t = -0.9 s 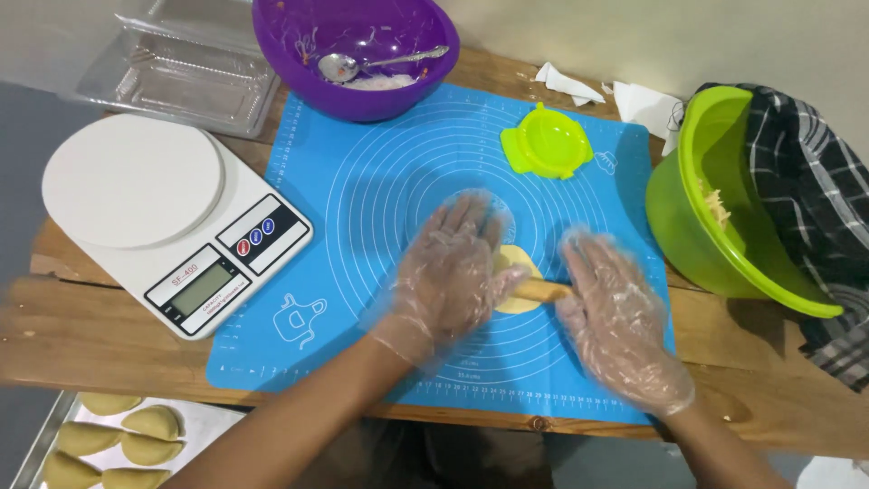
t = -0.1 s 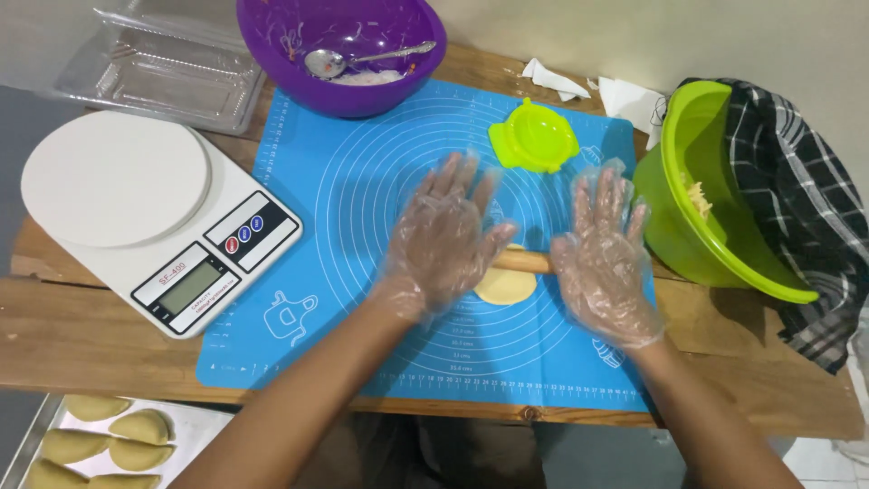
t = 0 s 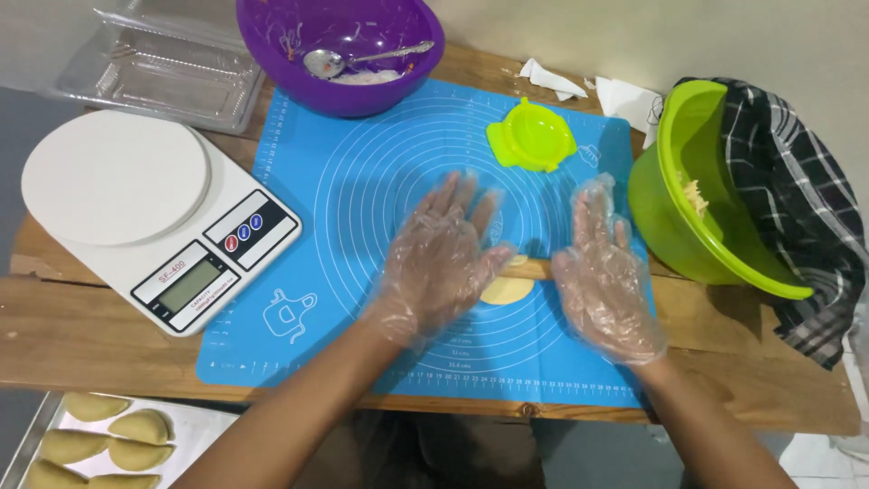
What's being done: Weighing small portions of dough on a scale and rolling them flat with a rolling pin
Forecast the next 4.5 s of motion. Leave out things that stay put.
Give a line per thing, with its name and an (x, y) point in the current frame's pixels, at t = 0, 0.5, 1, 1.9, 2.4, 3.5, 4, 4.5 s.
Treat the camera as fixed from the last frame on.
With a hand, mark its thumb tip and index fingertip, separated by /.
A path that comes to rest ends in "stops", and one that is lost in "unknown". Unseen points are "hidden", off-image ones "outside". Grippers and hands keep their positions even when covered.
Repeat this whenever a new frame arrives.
wooden rolling pin: (516, 268) (511, 293) (511, 246) (502, 322) (485, 272) (474, 248) (480, 233) (490, 204)
flattened piece of dough: (505, 283) (511, 294) (509, 247) (506, 268) (477, 253) (471, 260) (472, 258) (471, 248)
left hand: (516, 250)/(492, 196) (499, 313)/(511, 251) (495, 230)/(500, 218) (507, 228)/(505, 244) (481, 223)/(452, 192) (471, 195)/(438, 143) (481, 191)/(453, 138) (486, 171)/(445, 178)
right hand: (562, 262)/(583, 195) (559, 315)/(563, 252) (545, 237)/(545, 185) (561, 335)/(550, 301) (528, 282)/(524, 261) (524, 242)/(535, 181) (533, 227)/(532, 173) (543, 191)/(546, 144)

